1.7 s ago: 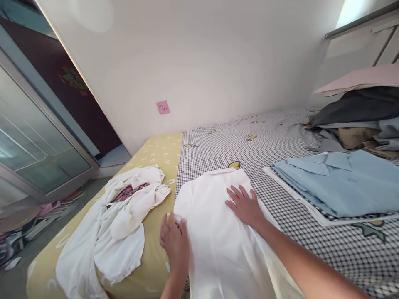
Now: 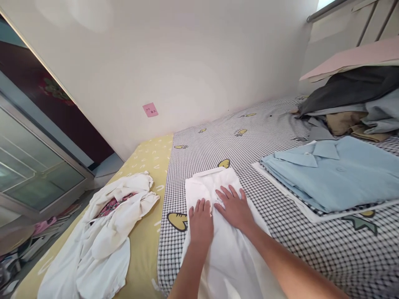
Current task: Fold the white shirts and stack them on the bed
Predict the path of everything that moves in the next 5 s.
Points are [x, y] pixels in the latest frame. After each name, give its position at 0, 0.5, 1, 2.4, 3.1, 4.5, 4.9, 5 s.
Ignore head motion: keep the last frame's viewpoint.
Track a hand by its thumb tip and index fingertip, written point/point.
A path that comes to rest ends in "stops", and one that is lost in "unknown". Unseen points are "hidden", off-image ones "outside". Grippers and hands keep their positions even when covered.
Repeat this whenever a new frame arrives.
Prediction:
white collared shirt: [224, 237] [226, 241] [226, 241] hidden [242, 261] [237, 269] [238, 268] [239, 273]
right hand: [216, 203]/[216, 191] [217, 205]/[216, 191] [223, 219]/[220, 204] [226, 219]/[222, 203] [225, 218]/[222, 202] [286, 270]/[282, 284] [297, 286]/[291, 291] outside

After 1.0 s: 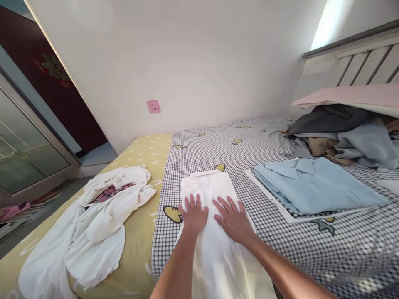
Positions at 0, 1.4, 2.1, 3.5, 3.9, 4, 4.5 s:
white collared shirt: [215, 237] hidden [227, 251] [224, 256] [224, 256] [225, 260] [225, 262]
right hand: [216, 213]/[214, 200] [219, 213]/[216, 200] [218, 212]/[216, 199] [265, 256]/[261, 268] [273, 269]/[266, 275] [271, 279]/[270, 288] outside

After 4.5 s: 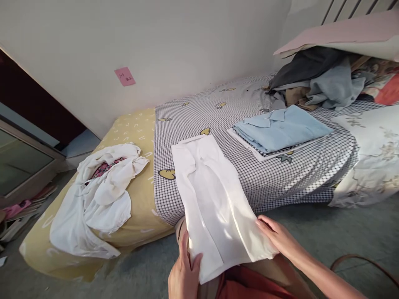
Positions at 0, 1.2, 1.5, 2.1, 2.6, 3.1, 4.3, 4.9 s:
white collared shirt: [213, 202] [212, 196] [213, 193] [198, 155] [201, 160] [196, 162] [195, 155] [195, 155]
left hand: [194, 252]/[184, 233] [206, 247]/[213, 249] [198, 230]/[201, 228] [173, 142]/[172, 144] [177, 147]/[175, 146] [172, 152]/[172, 151] [176, 153]/[176, 144] [183, 154]/[178, 149]
right hand: [257, 220]/[254, 221] [251, 229]/[243, 224] [242, 210]/[241, 210] [208, 134]/[209, 136] [210, 137]/[212, 130] [187, 151]/[186, 146] stops

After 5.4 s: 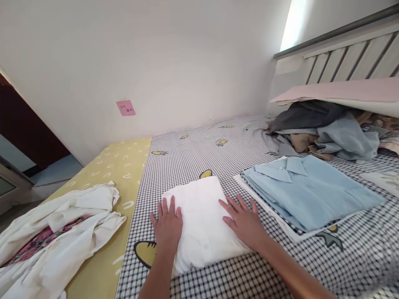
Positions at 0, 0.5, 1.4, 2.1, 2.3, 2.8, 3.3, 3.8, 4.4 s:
left hand: [177, 208]/[172, 197] [178, 208]/[172, 197] [189, 242]/[186, 223] [185, 241]/[185, 222] [185, 242]/[186, 222] [186, 241]/[186, 222] [182, 244]/[182, 226] [144, 263]/[141, 245] [143, 264]/[140, 245]
right hand: [224, 215]/[219, 200] [201, 253]/[193, 231] [201, 251]/[193, 232] [202, 198]/[199, 187] [202, 200]/[200, 190] [198, 214]/[192, 198] [199, 235]/[193, 218] [203, 249]/[193, 223] [212, 257]/[186, 236]

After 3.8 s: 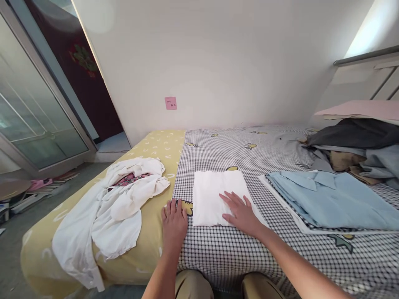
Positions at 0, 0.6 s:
right hand: [225, 214]/[219, 197] [230, 223]/[211, 205]

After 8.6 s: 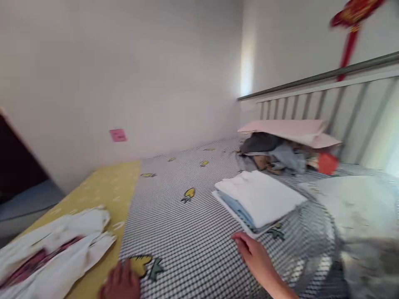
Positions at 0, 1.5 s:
right hand: [237, 238]/[231, 239] [179, 279]/[180, 253]

